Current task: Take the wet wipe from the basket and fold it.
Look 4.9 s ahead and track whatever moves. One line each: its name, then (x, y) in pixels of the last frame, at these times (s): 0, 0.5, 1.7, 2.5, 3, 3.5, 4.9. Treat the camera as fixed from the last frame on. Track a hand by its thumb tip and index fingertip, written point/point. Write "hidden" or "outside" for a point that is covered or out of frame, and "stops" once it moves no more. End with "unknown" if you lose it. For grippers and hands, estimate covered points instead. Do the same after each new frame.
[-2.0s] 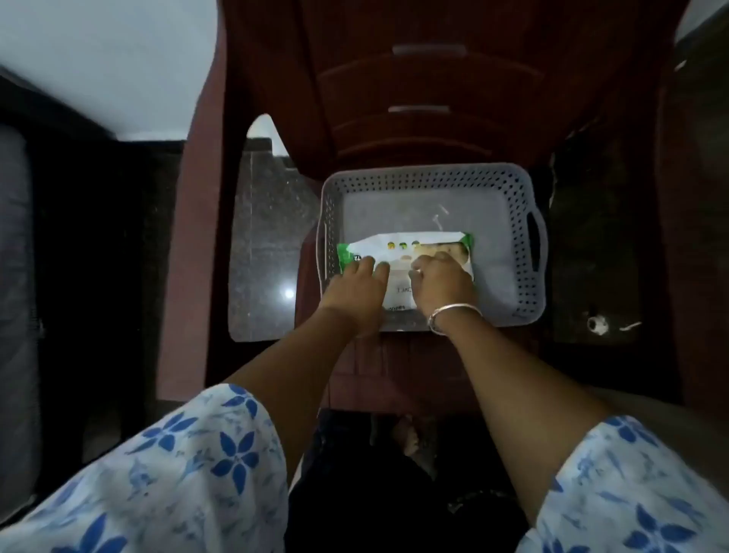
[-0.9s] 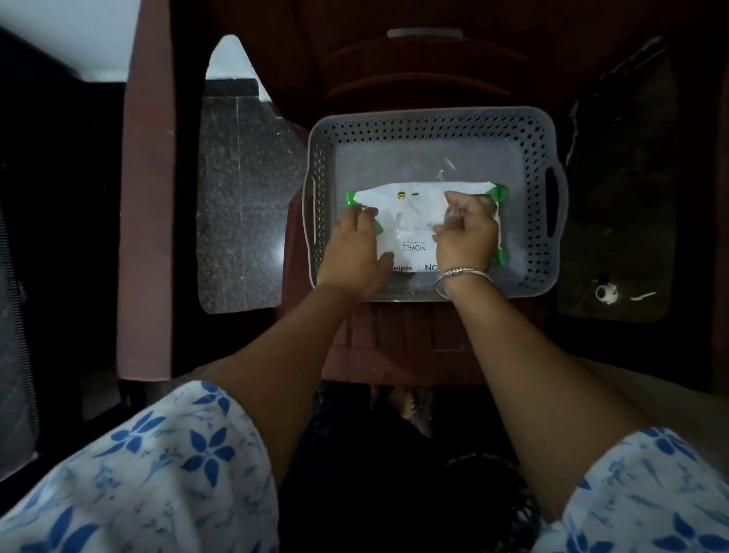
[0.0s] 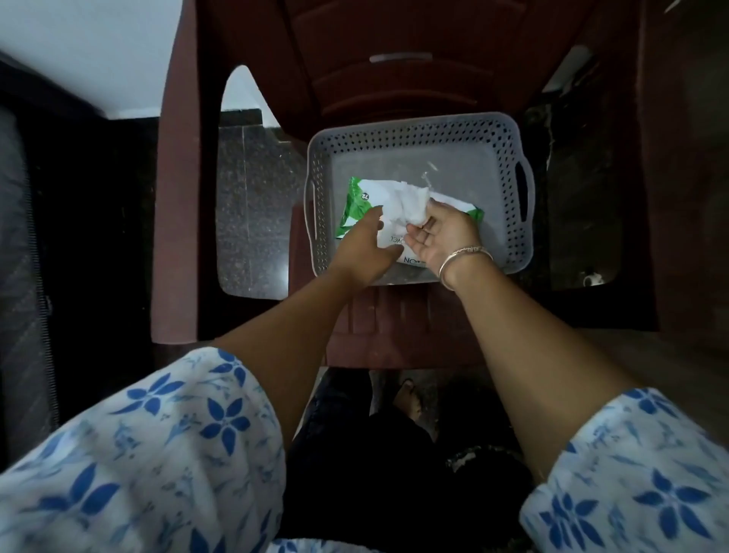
white wet wipe: (410, 205) (463, 209) hidden hidden hidden hidden hidden
green and white wipes pack: (403, 219) (434, 230) stops
left hand: (401, 245)/(380, 206) (452, 239)/(443, 224) unknown
right hand: (422, 206)/(418, 203) (474, 214)/(481, 214) unknown

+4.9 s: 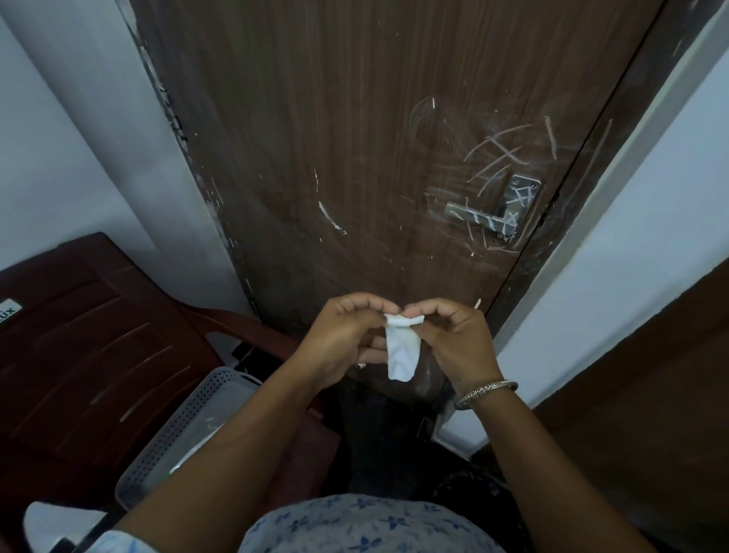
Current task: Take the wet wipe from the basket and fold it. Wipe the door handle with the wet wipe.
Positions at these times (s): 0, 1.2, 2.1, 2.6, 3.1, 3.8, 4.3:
white wet wipe: (403, 345) (403, 333) (449, 297) (530, 230) (503, 173) (526, 176) (538, 208)
left hand: (386, 317)/(401, 315) (392, 320)/(400, 318) (413, 297)/(414, 286) (448, 245)/(451, 235) (463, 213)/(473, 190) (462, 200)/(459, 205) (460, 202)/(456, 208)
right hand: (409, 322)/(403, 317) (411, 334)/(407, 323) (447, 299)/(449, 285) (530, 241)/(532, 219) (521, 185)/(516, 175) (546, 187)/(536, 178) (536, 213)/(539, 199)

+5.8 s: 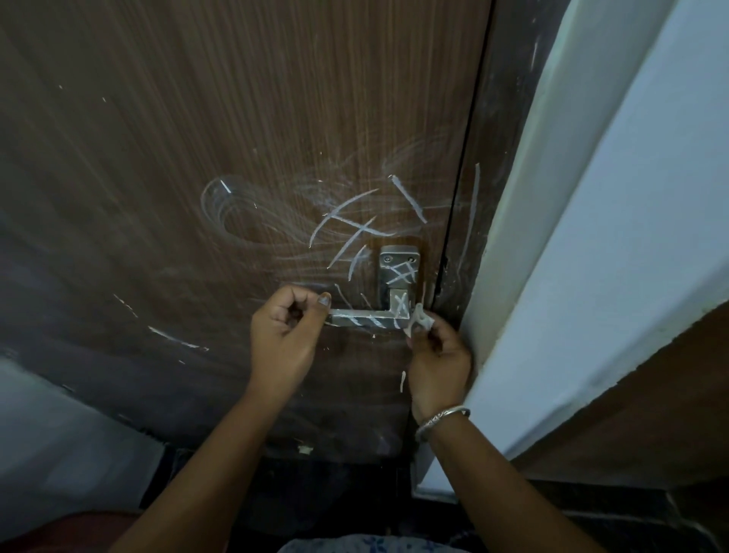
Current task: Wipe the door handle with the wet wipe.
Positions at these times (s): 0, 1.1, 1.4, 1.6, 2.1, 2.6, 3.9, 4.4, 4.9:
white wet wipe: (419, 320) (359, 327) (359, 320) (353, 310) (372, 303) (368, 306) (362, 296) (359, 275) (358, 264)
left hand: (323, 296)/(323, 311) (293, 297)/(306, 306) (349, 342)/(352, 335) (357, 334)/(356, 315) (363, 329)/(367, 322) (376, 348)/(381, 340) (322, 268)/(371, 298) (335, 242)/(381, 269) (336, 237)/(381, 256)
right hand: (415, 328)/(419, 308) (354, 333)/(362, 329) (349, 338)/(359, 334) (352, 351)/(350, 337) (395, 325)/(389, 315) (405, 303)/(400, 281) (400, 309)/(398, 296) (397, 309)/(393, 298) (399, 312)/(394, 307)

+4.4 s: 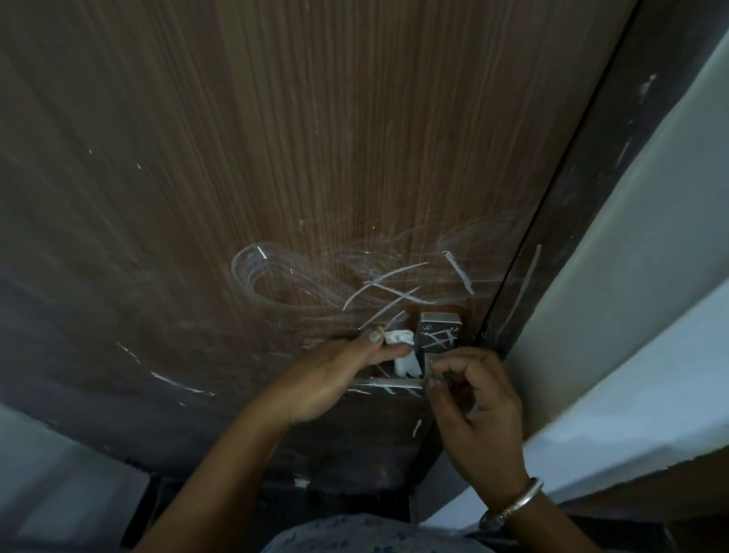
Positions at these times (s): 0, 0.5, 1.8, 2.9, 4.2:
white wet wipe: (402, 352) (405, 344) (440, 343) (445, 334) (417, 335)
left hand: (380, 317)/(424, 342) (383, 315)/(428, 333) (380, 353)/(386, 349) (359, 357)/(366, 353) (362, 374)/(362, 372)
right hand: (433, 378)/(431, 367) (435, 381)/(430, 376) (455, 352)/(445, 334) (454, 337)/(457, 336) (424, 335)/(425, 345)

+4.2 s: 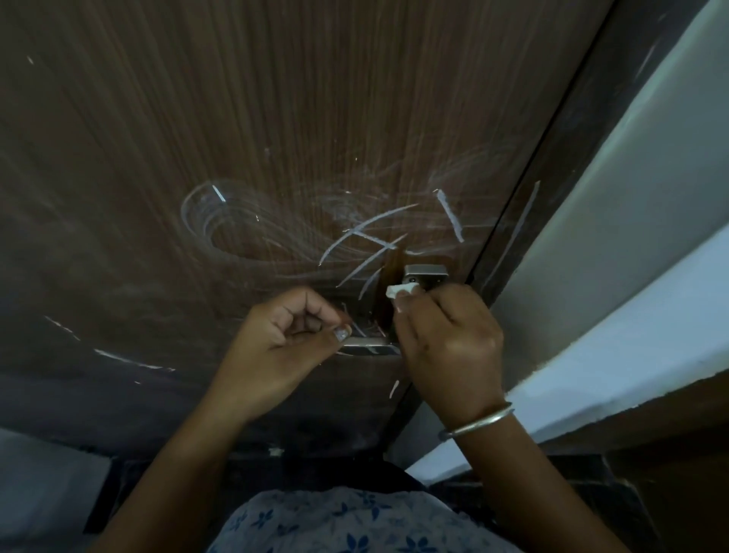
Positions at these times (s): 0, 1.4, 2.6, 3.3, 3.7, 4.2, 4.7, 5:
white wet wipe: (402, 291) (456, 300) (436, 322) (434, 325) (404, 332) stops
left hand: (345, 334)/(345, 331) (346, 321)/(331, 327) (332, 322)/(330, 326) (334, 335)/(328, 334) (336, 333)/(325, 336) (330, 336)/(324, 338) stops
right hand: (410, 290)/(411, 301) (464, 308)/(464, 301) (436, 334)/(441, 316) (425, 345)/(434, 327) (407, 354)/(407, 336) (409, 348)/(408, 335) (422, 342)/(425, 331) (415, 343)/(421, 329)

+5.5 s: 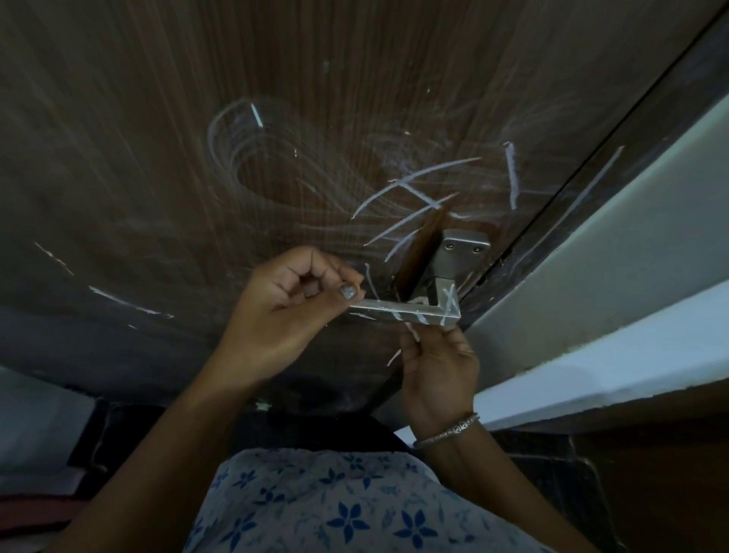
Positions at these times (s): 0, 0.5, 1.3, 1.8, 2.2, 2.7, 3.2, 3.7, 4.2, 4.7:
white wet wipe: (419, 302) (426, 329) (449, 349) (397, 330) (400, 287) (411, 285) (415, 280) (408, 278) (394, 339) (480, 317)
left hand: (353, 293)/(345, 296) (353, 292)/(346, 297) (352, 284)/(343, 289) (389, 367)/(398, 340) (398, 329)/(405, 303) (404, 335)/(411, 289) (404, 349)/(414, 284) (397, 353)/(415, 293) (374, 379)/(399, 348) (341, 315)/(362, 299)
right hand: (408, 319)/(416, 310) (422, 322)/(426, 305) (453, 345)/(443, 334) (387, 338)/(404, 322) (402, 337)/(414, 307) (432, 352)/(452, 327) (427, 362)/(447, 338) (423, 373)/(439, 349) (390, 352)/(383, 333) (484, 317)/(478, 299)

